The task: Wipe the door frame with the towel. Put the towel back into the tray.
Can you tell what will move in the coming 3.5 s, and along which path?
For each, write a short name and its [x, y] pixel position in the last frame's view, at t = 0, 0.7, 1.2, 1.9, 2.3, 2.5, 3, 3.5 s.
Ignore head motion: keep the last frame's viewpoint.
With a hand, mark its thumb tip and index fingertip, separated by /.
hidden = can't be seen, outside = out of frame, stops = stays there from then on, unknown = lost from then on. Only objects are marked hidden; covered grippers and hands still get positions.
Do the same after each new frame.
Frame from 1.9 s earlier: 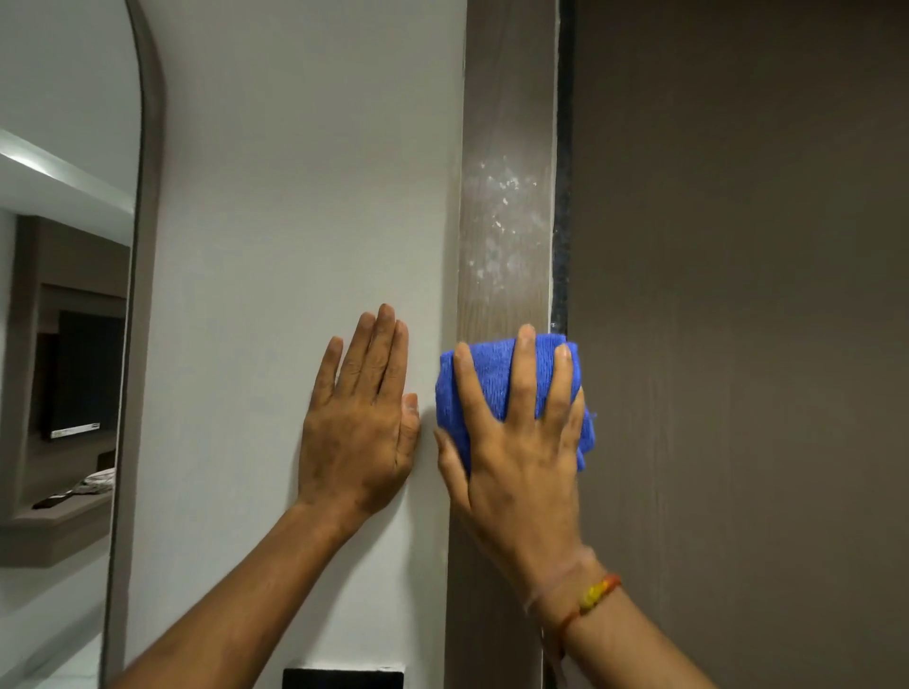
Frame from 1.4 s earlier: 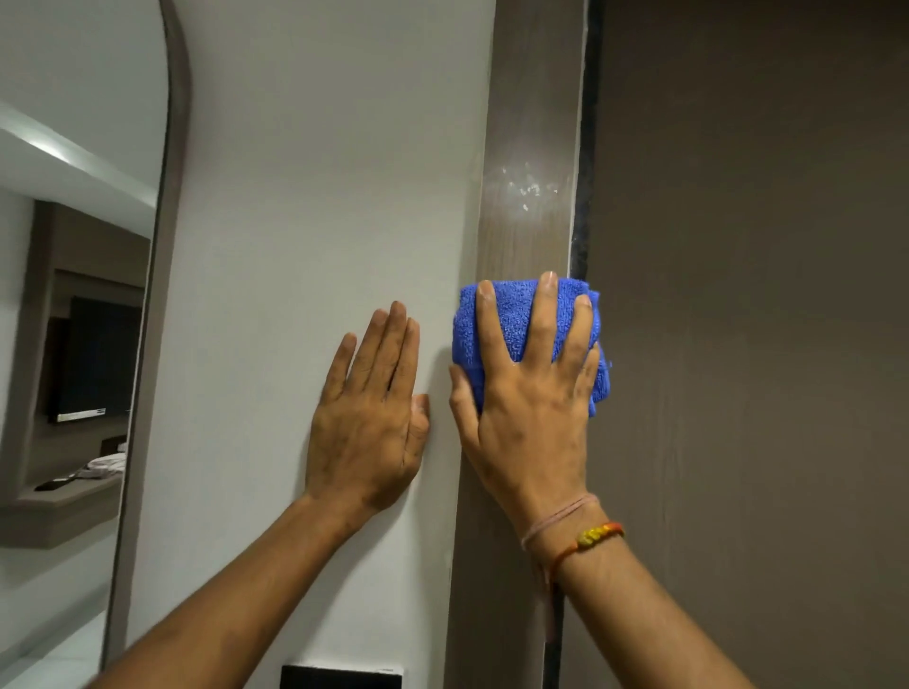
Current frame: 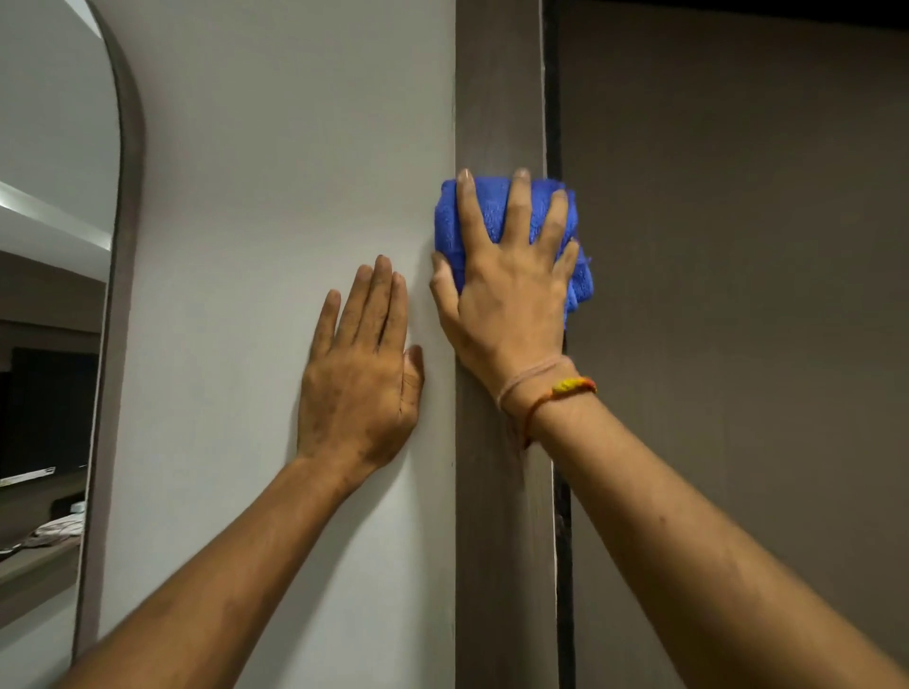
blue folded towel: [510, 244] [508, 384] [507, 286] [505, 324] [578, 485] [825, 652] hidden hidden
left hand: [413, 344]/[393, 275] [410, 347]/[390, 273] [412, 346]/[392, 275] [409, 353]/[391, 283] [546, 456]/[537, 433] outside/[900, 683] unknown
right hand: [436, 258]/[468, 178] [438, 409]/[469, 325] [436, 309]/[469, 225] [436, 349]/[468, 264] [537, 531]/[563, 418] outside/[853, 549] unknown

